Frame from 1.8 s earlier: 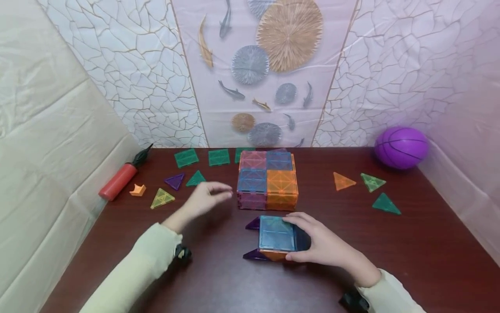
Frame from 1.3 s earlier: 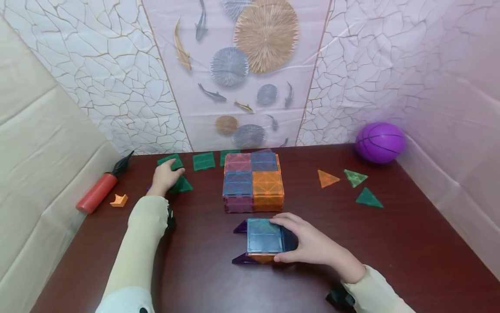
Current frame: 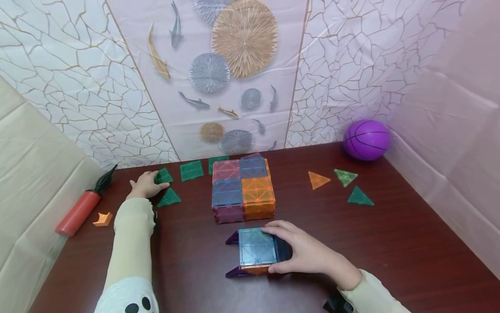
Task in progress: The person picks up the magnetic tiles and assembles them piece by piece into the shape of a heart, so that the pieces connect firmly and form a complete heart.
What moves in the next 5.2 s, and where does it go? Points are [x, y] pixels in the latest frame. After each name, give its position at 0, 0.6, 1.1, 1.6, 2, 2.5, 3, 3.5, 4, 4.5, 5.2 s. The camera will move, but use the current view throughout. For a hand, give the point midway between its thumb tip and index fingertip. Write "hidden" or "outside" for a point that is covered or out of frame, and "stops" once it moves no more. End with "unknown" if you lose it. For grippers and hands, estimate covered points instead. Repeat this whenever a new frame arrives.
green square magnetic tile: [163, 177] [159, 171] [198, 233] [224, 249] [225, 250] [225, 252] [220, 247] [218, 252] [217, 238] [218, 225] [218, 226]
trapezoid magnetic tile block: [258, 250] [253, 251] [250, 251] [250, 251] [250, 251] [250, 252] [245, 246] [242, 252] [240, 237] [240, 225] [240, 224]
left hand: [170, 176] [169, 170] [209, 229] [236, 246] [238, 246] [236, 248] [231, 243] [231, 242] [226, 232] [227, 220] [225, 218]
right hand: [268, 247] [266, 246] [265, 245] [265, 245] [267, 244] [275, 245] [270, 241] [271, 236] [270, 228] [269, 217] [298, 204]

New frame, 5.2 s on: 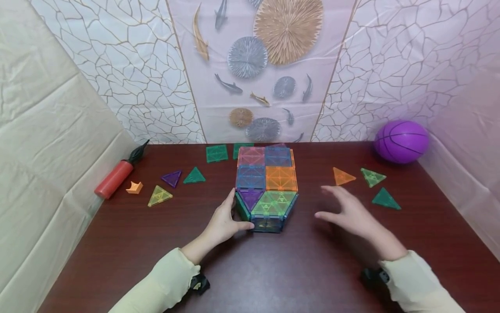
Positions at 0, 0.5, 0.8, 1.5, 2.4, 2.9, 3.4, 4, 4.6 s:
yellow triangle tile: [159, 196] [159, 196] [159, 196] [159, 194] [160, 192] [186, 183] [237, 207] [261, 226] [265, 232]
dark green triangle tile: [385, 199] [383, 196] [383, 196] [386, 198] [387, 197] [360, 181] [315, 194] [288, 219] [280, 226]
left hand: [249, 203] [247, 203] [219, 192] [166, 190] [166, 193] [193, 182] [243, 206] [268, 225] [272, 230]
right hand: [323, 199] [378, 190] [380, 192] [386, 196] [389, 190] [362, 172] [314, 185] [286, 209] [279, 218]

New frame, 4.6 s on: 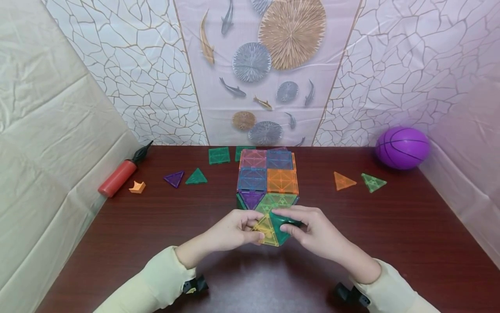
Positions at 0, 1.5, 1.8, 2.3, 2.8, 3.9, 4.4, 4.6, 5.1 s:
yellow triangle tile: [266, 231] [251, 238] [250, 238] [250, 237] [250, 236] [257, 234] [255, 239] [255, 243] [253, 246]
dark green triangle tile: [281, 226] [267, 225] [266, 224] [265, 223] [265, 221] [271, 217] [269, 229] [268, 238] [266, 243]
orange triangle tile: [343, 181] [343, 181] [341, 179] [342, 180] [338, 183] [293, 222] [285, 237] [280, 244] [279, 247]
left hand: [273, 230] [254, 230] [254, 229] [254, 228] [256, 226] [266, 224] [265, 234] [265, 242] [262, 246]
right hand: [280, 219] [339, 171] [341, 175] [341, 181] [335, 182] [289, 219] [288, 231] [286, 239] [283, 244]

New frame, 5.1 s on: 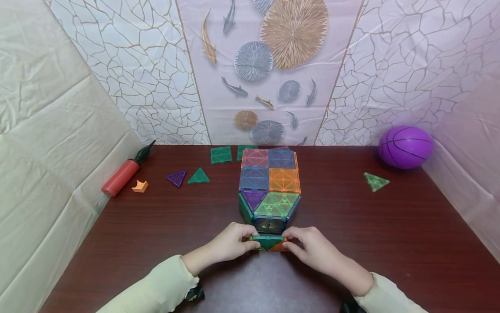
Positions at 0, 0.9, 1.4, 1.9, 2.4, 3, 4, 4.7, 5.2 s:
dark green triangle tile: [198, 177] [198, 177] [198, 177] [201, 175] [201, 176] [201, 177] [210, 180] [254, 216] [265, 226]
light green triangle tile: [375, 182] [375, 182] [375, 182] [375, 180] [374, 181] [374, 184] [337, 187] [291, 219] [286, 225]
left hand: [264, 245] [251, 233] [209, 176] [206, 168] [209, 172] [209, 174] [217, 174] [260, 208] [272, 218]
right hand: [286, 243] [301, 234] [351, 187] [373, 176] [377, 179] [373, 184] [339, 185] [292, 213] [286, 220]

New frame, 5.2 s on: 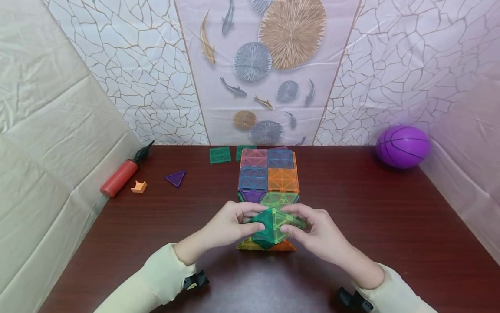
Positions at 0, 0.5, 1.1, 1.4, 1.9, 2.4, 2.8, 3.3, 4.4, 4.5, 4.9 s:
dark green triangle tile: [264, 225] [267, 235] [277, 229] [282, 228] [282, 228] [283, 229] [283, 227] [284, 224] [271, 231] [271, 239] [268, 268]
light green triangle tile: [284, 223] [285, 241] [293, 238] [297, 238] [298, 238] [299, 238] [299, 237] [299, 233] [288, 238] [287, 246] [285, 270]
purple triangle tile: [176, 178] [176, 178] [176, 178] [177, 176] [178, 175] [178, 177] [178, 177] [187, 170] [254, 236] [256, 245] [253, 270]
left hand: [271, 218] [277, 228] [235, 183] [200, 167] [186, 170] [186, 175] [189, 177] [193, 170] [261, 236] [262, 243] [260, 270]
right hand: [285, 219] [281, 230] [291, 228] [296, 228] [297, 229] [298, 229] [298, 227] [298, 223] [288, 232] [287, 239] [281, 270]

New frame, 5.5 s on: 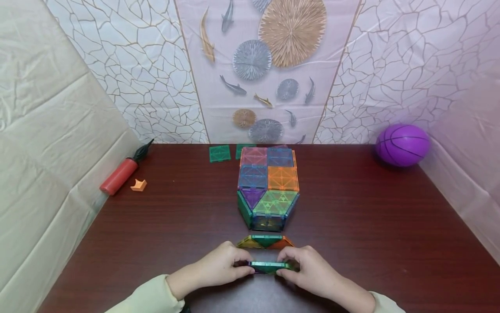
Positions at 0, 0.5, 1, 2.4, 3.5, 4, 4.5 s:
green square magnetic tile: [245, 210] [245, 210] [245, 210] [267, 210] [324, 212] stops
trapezoid magnetic tile block: [268, 209] [268, 209] [268, 209] [290, 207] [345, 204] stops
square multicolored magnetic tile box: [268, 171] [268, 171] [268, 171] [287, 169] [326, 169] stops
left hand: [260, 269] [261, 269] [244, 197] [266, 182] [312, 184] [296, 178] [270, 228]
right hand: [281, 270] [280, 267] [298, 211] [317, 180] [358, 173] [360, 163] [299, 228]

